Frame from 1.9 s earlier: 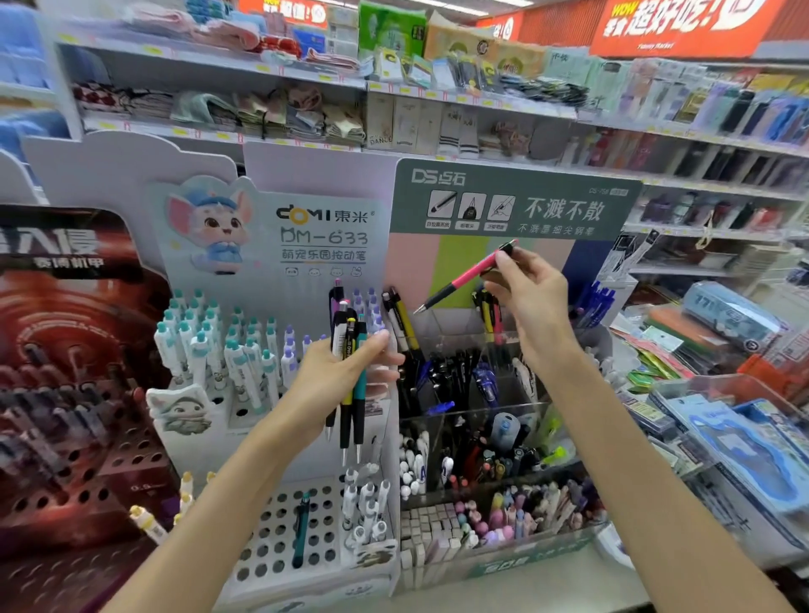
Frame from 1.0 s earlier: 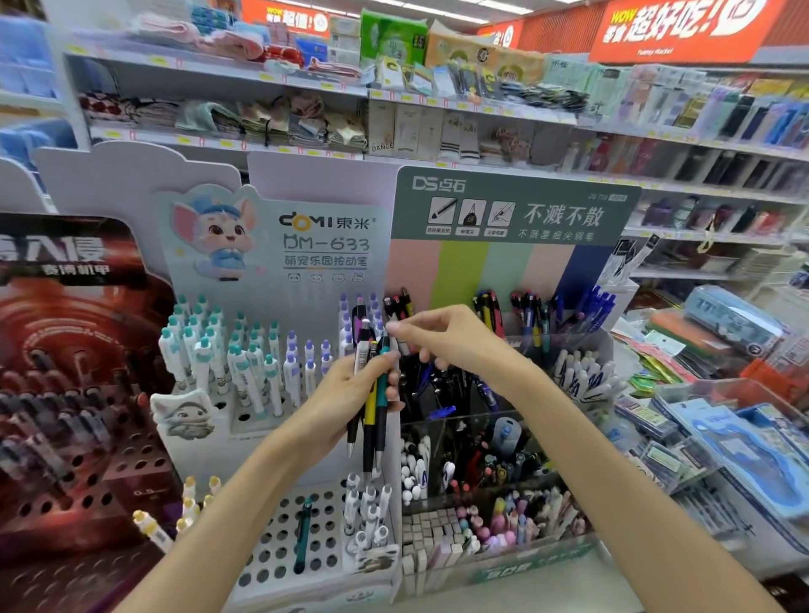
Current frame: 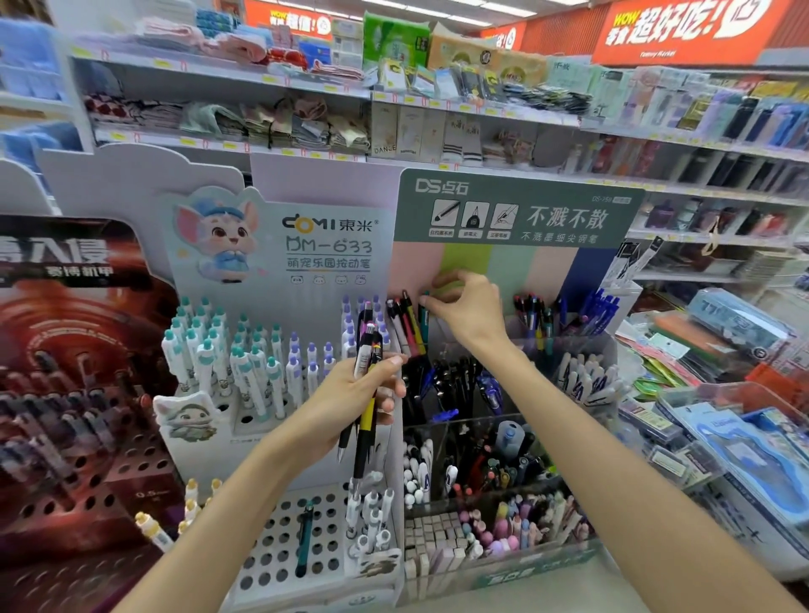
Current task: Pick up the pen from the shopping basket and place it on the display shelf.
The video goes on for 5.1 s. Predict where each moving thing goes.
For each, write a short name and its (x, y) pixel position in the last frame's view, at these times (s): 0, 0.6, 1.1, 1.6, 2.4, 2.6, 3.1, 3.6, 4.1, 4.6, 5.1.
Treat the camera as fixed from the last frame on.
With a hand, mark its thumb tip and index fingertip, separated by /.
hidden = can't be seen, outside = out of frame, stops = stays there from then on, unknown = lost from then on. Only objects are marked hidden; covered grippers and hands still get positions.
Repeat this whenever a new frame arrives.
pink pen with black grip: hidden (399, 375) (467, 285) (424, 322) (422, 321) (422, 321) (422, 321) (422, 321) hidden hidden hidden
purple pen with black grip: (368, 341) (373, 342) (364, 339) (361, 337) (480, 272) (447, 303) (429, 324) stops
white pen with black grip: (358, 383) (371, 384) (359, 381) (353, 382) (367, 389) (357, 387) (352, 389) (344, 371) (369, 323) (410, 296) (413, 334)
yellow pen with black grip: (368, 415) (388, 406) (377, 409) (371, 411) (371, 418) (365, 417) (363, 416) (368, 393) (413, 340) (488, 319) (496, 317)
left hand: (401, 356)/(413, 360) (412, 349)/(431, 353) (396, 343)/(413, 361) (392, 344)/(409, 357) (413, 358)/(427, 370) (400, 357)/(415, 367) (392, 359)/(407, 360) (376, 329)/(405, 329) (377, 266)/(409, 271) (434, 284)/(408, 283) (426, 298)/(415, 295)
right hand: (420, 298)/(430, 289) (404, 321)/(402, 339) (495, 258)/(490, 249) (422, 298)/(424, 294) (514, 237)/(492, 248) (462, 269)/(455, 286) (418, 304)/(431, 295) (428, 293)/(434, 301) (410, 344)/(409, 336) (485, 312)/(485, 305) (495, 312)/(495, 308)

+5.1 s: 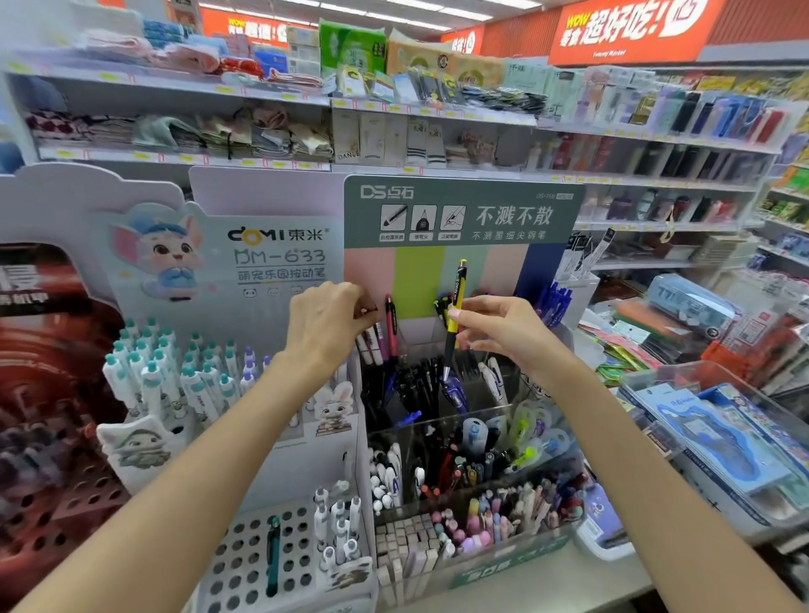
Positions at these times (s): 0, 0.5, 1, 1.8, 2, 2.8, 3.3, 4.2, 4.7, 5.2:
yellow pen with black grip: (454, 316) (407, 298) (385, 324) (378, 329) (378, 329) hidden hidden hidden hidden hidden
left hand: (380, 303)/(370, 300) (357, 352)/(357, 350) (354, 344)/(359, 332) (464, 381)/(468, 366) (598, 469)/(593, 452) outside outside outside outside outside
right hand: (447, 312)/(448, 307) (401, 301)/(414, 259) (386, 332)/(376, 280) (514, 402)/(499, 397) (665, 512)/(643, 504) outside outside outside outside outside

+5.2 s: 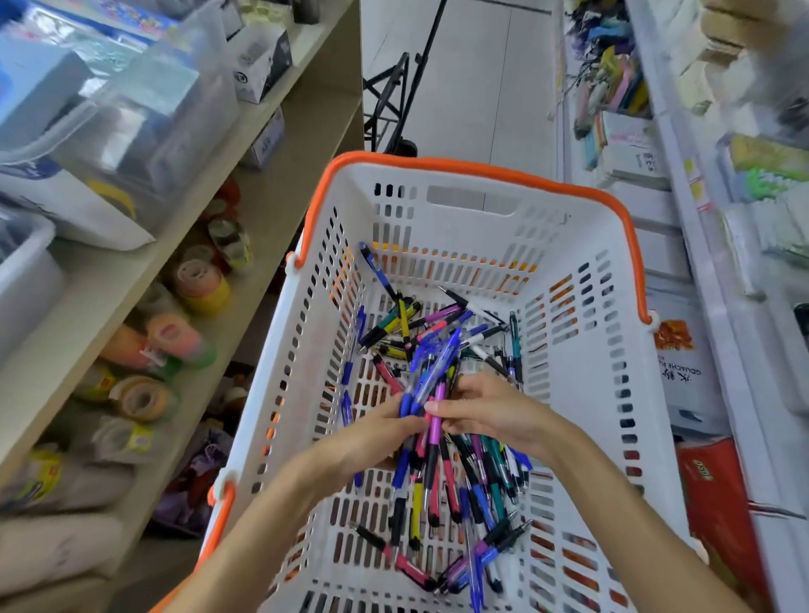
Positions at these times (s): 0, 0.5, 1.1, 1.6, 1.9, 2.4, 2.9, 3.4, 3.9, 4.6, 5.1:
pink pen with black grip: hidden hidden hidden hidden hidden hidden hidden hidden (423, 445) (431, 368) (448, 295)
white pen with black grip: hidden hidden hidden hidden hidden (493, 429) (438, 379) hidden hidden hidden (411, 348)
yellow pen with black grip: hidden hidden hidden (405, 361) (396, 341) (387, 352) (407, 366) (442, 408) (452, 420) (435, 376) (423, 346)
purple pen with black grip: (435, 423) (438, 427) (437, 438) (391, 367) (385, 349) (377, 362) (394, 378) (428, 404) (420, 426) (418, 413) (404, 367)
clear blue pen: (432, 377) (436, 374) (440, 389) (383, 352) (371, 332) (366, 339) (384, 353) (436, 372) (434, 372) (423, 361) (384, 345)
clear blue pen: hidden (417, 385) (430, 392) (377, 348) (362, 329) (358, 333) (377, 348) (426, 369) (419, 366) (410, 358) (376, 343)
left hand: (429, 416)/(441, 407) (459, 443)/(463, 419) (454, 459)/(452, 447) (440, 358)/(428, 373) (430, 328)/(431, 346) (423, 350)/(430, 345) (443, 358)/(460, 372) (476, 407)/(471, 398) (465, 415)/(482, 410) (465, 390)/(454, 396) (431, 342)/(457, 340)
right hand: (423, 411)/(422, 408) (424, 426)/(429, 394) (425, 336)/(413, 350) (449, 313)/(432, 331) (419, 429)/(414, 434) (509, 448)/(505, 451) (433, 392)/(433, 397) (424, 362)/(435, 342) (457, 392)/(433, 361) (438, 318)/(442, 319) (496, 289)/(497, 289)

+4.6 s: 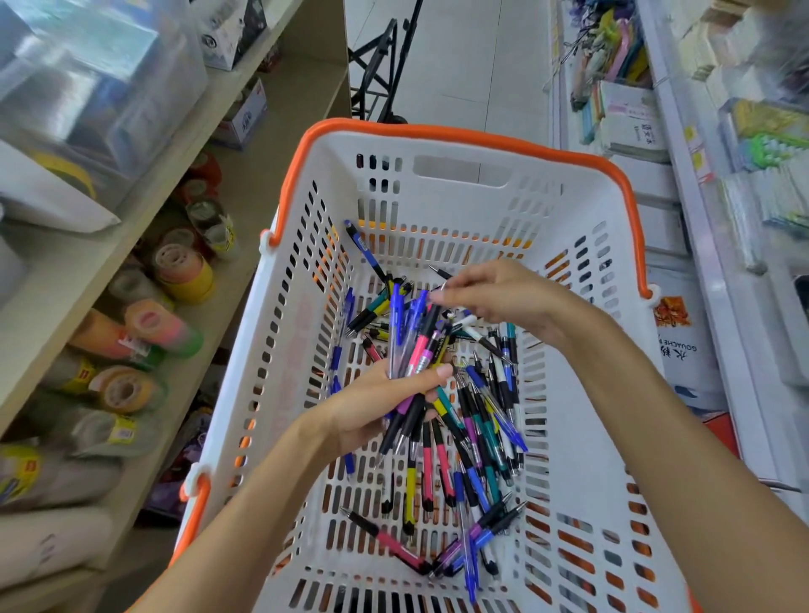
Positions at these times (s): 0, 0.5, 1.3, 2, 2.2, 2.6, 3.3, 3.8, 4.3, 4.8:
pink pen with black grip: (420, 351) (436, 274) (418, 312) (357, 369) (157, 406) hidden hidden hidden hidden hidden
yellow pen with black grip: (424, 360) (411, 328) (409, 319) (339, 377) (150, 441) hidden hidden hidden hidden hidden
purple pen with black grip: (407, 398) (391, 351) (399, 358) (322, 417) (107, 512) hidden hidden hidden hidden hidden
clear blue pen: (411, 344) (369, 328) (366, 320) (299, 353) (55, 403) hidden hidden hidden hidden hidden
clear blue pen: (397, 341) (361, 326) (350, 315) (275, 353) (12, 409) hidden hidden hidden hidden hidden
left hand: (455, 373)/(444, 379) (420, 324)/(446, 321) (424, 324)/(433, 313) (379, 363)/(397, 389) (191, 395)/(192, 432) unknown
right hand: (426, 298)/(430, 300) (487, 266)/(488, 266) (437, 364)/(443, 347) (402, 326)/(393, 327) (174, 273)/(209, 319) unknown

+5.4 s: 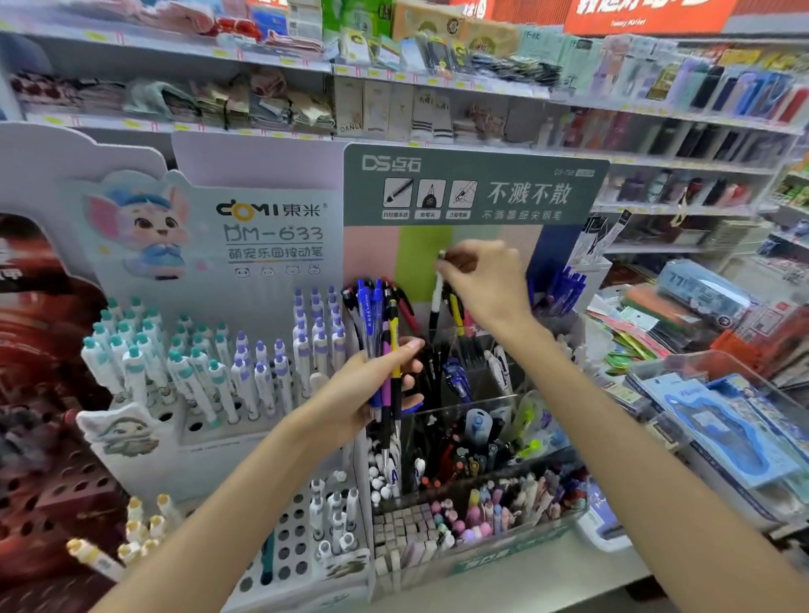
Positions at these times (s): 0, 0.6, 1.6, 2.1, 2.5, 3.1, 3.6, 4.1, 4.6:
white pen with black grip: (436, 297) (413, 315) hidden hidden hidden hidden hidden hidden hidden
yellow pen with black grip: (394, 358) (391, 356) (409, 307) (414, 315) hidden hidden hidden hidden hidden
teal pen with black grip: hidden hidden (387, 329) (393, 324) (468, 267) (407, 314) hidden hidden hidden
purple pen with black grip: (386, 386) (381, 385) (372, 376) (375, 378) (377, 368) (374, 375) (412, 380) (454, 294) (411, 310)
clear blue pen: (377, 339) (374, 337) (366, 325) (373, 324) (368, 313) (367, 326) (413, 332) (399, 320) (374, 322)
clear blue pen: (368, 337) (364, 337) (358, 322) (365, 321) (360, 315) (360, 321) (398, 323) (387, 312) (361, 319)
clear blue pen: hidden hidden hidden hidden hidden hidden (405, 332) (394, 324) (368, 324)
left hand: (424, 343)/(429, 348) (422, 343)/(428, 348) (405, 323)/(415, 333) (410, 323)/(420, 337) (405, 309)/(420, 316) (397, 325)/(402, 333) (434, 329)/(447, 328) (424, 317)/(443, 317) (390, 311)/(389, 332)
right hand: (437, 259)/(439, 250) (409, 285)/(416, 291) (407, 286)/(410, 287) (401, 276)/(405, 304) (500, 236)/(487, 235) (399, 299)/(410, 291) (415, 322)/(420, 322) (477, 266)/(469, 265) (404, 285)/(413, 272)

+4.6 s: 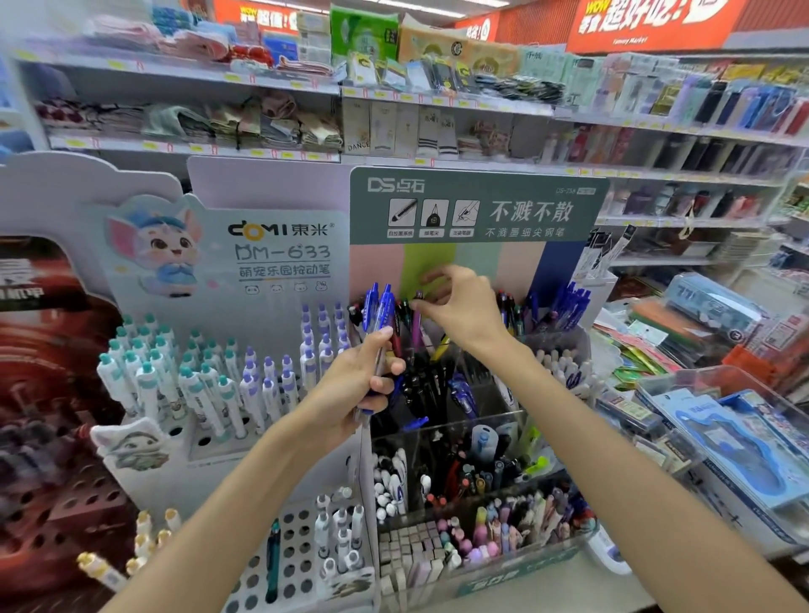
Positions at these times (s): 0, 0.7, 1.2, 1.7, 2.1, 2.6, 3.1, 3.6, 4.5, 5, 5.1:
clear blue pen: (379, 339) (492, 345) (599, 301) (566, 311) hidden hidden hidden hidden hidden hidden hidden
clear blue pen: (367, 336) (477, 347) (516, 345) (509, 337) (553, 328) (573, 307) (568, 312) hidden hidden hidden hidden
clear blue pen: (373, 341) (466, 334) (509, 340) (502, 335) (532, 327) (515, 326) (520, 331) (635, 282) (563, 317) stops
left hand: (395, 328)/(394, 349) (488, 337)/(508, 340) (527, 342)/(543, 350) (508, 336)/(522, 340) (534, 331)/(555, 334) (516, 330)/(526, 322) (531, 326)/(537, 324) (539, 339)/(542, 314) (493, 339)/(512, 328) (632, 512)/(645, 508) (688, 589)/(699, 586)
right hand: (409, 302)/(417, 289) (500, 322)/(493, 324) (613, 294)/(607, 291) (558, 297)/(576, 295) (576, 295)/(566, 293) (590, 288)/(603, 272) (571, 296)/(582, 287) (652, 264)/(648, 256) (564, 317)/(574, 283) outside outside

